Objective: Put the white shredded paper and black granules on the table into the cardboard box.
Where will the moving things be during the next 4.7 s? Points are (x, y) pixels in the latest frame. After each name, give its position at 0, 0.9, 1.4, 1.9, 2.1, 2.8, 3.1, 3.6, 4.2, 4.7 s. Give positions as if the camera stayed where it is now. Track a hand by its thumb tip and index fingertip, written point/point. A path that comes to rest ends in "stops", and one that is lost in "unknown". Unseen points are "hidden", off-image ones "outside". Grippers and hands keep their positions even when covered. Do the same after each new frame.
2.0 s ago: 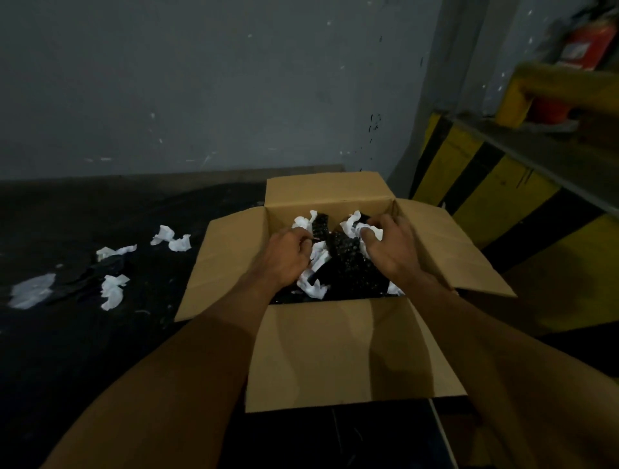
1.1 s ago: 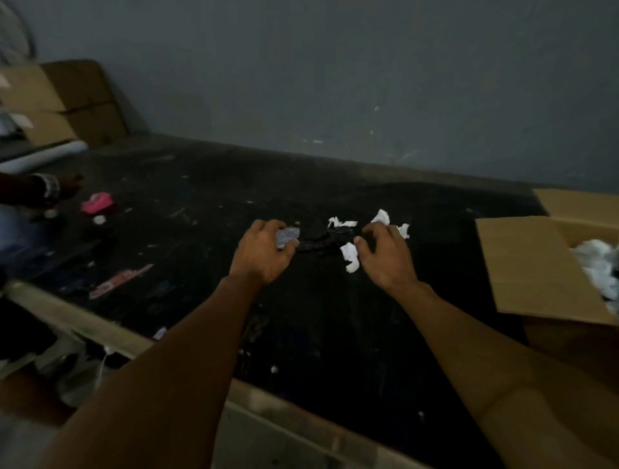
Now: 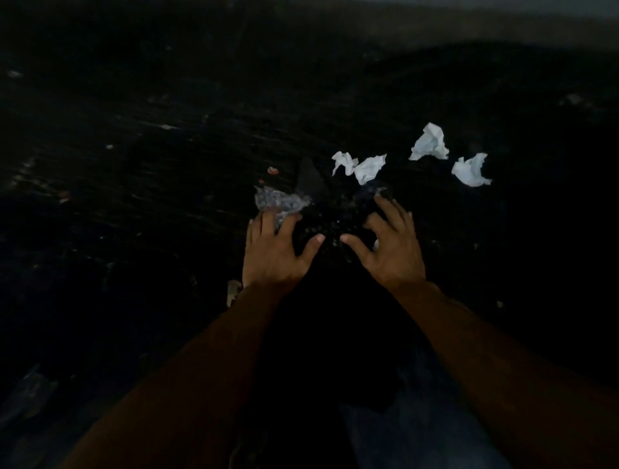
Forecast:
black bubble wrap scrap: (356, 211) (394, 237) (434, 174) (461, 147) (429, 131) (458, 186) (594, 197) hidden hidden hidden
twisted white paper strip: (358, 166) (358, 166) (364, 162) (383, 142) (374, 145) (380, 172) (438, 181) outside hidden outside
crumpled white paper scrap: (429, 142) (429, 142) (429, 142) (429, 142) (416, 151) (440, 186) hidden hidden hidden hidden
left hand: (319, 237)/(297, 219) (314, 218)/(323, 195) (382, 184)/(380, 170) (382, 140)/(383, 135) (367, 140)/(372, 136) (398, 178)/(396, 160) (481, 202)/(464, 157) outside unknown
right hand: (343, 235)/(360, 230) (386, 243)/(395, 227) (440, 189)/(450, 166) (449, 153)/(466, 121) (428, 140)/(433, 111) (430, 189)/(459, 153) (545, 199)/(605, 139) unknown

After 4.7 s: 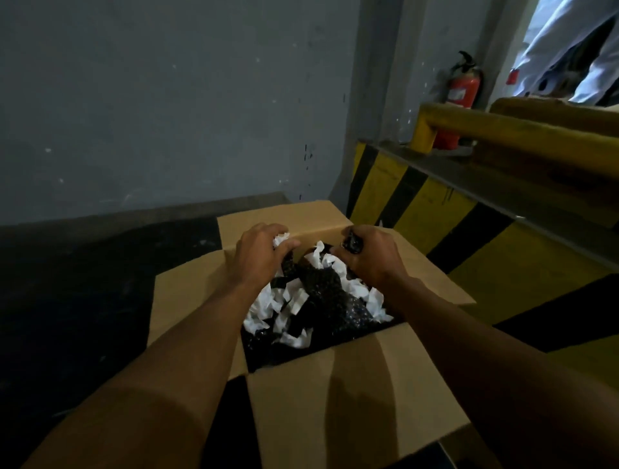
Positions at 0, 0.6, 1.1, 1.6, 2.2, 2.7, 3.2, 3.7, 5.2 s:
black bubble wrap scrap: (353, 243) (324, 251) (326, 253) (336, 254) (328, 272) stops
twisted white paper strip: (280, 239) (290, 251) (294, 258) (291, 265) (287, 273) stops
pile of white paper and black plastic scraps: (317, 300) (317, 300) (324, 304) (336, 304) (310, 316) (313, 313) (318, 315) (308, 315) (314, 309)
left hand: (298, 240)/(285, 232) (289, 264)/(284, 249) (280, 265)/(285, 252) (351, 277)/(325, 240) (301, 320)/(284, 289) (303, 303)/(287, 285) (312, 283)/(292, 261) (297, 300)/(284, 279) (319, 354)/(296, 298)
right hand: (330, 248)/(345, 242) (326, 255)/(328, 232) (335, 243)/(334, 240) (354, 239)/(349, 227) (312, 296)/(316, 271) (317, 289)/(317, 267) (320, 270)/(318, 255) (305, 283)/(301, 267) (344, 335)/(320, 287)

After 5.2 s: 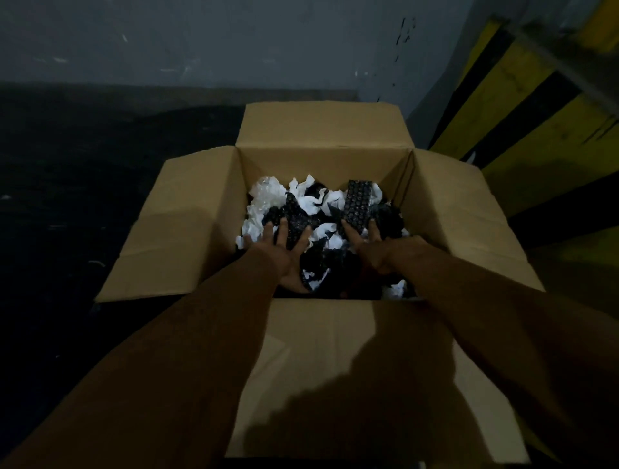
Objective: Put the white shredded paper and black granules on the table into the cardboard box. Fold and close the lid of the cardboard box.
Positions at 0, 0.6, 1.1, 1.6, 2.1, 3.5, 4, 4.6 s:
cardboard box: (327, 247) (327, 247) (327, 247) (327, 247) (330, 239) (323, 231) (335, 234) (335, 227)
left hand: (313, 294)/(308, 225) (258, 282)/(285, 233) (296, 273)/(296, 196) (346, 266)/(328, 221) (380, 352)/(348, 289) (167, 292)/(132, 315) (269, 291)/(256, 299) (293, 174)/(284, 165)
right hand: (348, 282)/(341, 220) (389, 270)/(358, 236) (382, 265)/(369, 203) (419, 255)/(434, 232) (491, 301)/(494, 308) (359, 286)/(361, 259) (358, 288)/(356, 271) (383, 185)/(390, 185)

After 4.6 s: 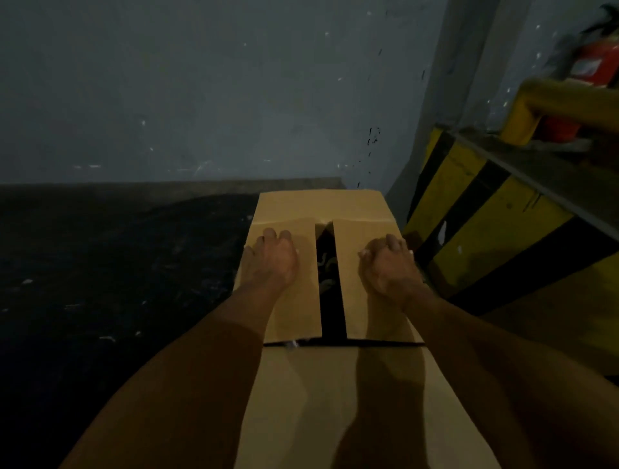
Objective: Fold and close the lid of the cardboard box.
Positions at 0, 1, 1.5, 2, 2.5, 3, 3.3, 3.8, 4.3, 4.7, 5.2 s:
cardboard box: (331, 290) (333, 289) (332, 296) (330, 295) (329, 295) (334, 303) (338, 342) (334, 371) (334, 316) (335, 302) (334, 303)
left hand: (294, 245)/(287, 238) (250, 197)/(265, 200) (251, 216)/(250, 204) (282, 248)/(289, 236) (302, 263)/(291, 251) (322, 315)/(307, 281) outside/(318, 363) (287, 438)/(303, 391) (295, 269)/(287, 218) (314, 272)/(303, 250) (314, 279)/(303, 256)
right hand: (367, 250)/(373, 250) (410, 186)/(388, 198) (398, 214)/(401, 214) (374, 242)/(369, 239) (350, 260)/(360, 242) (341, 306)/(356, 286) (362, 423)/(366, 376) (385, 438)/(386, 391) (355, 270)/(364, 223) (348, 273)/(356, 249) (349, 273)/(355, 251)

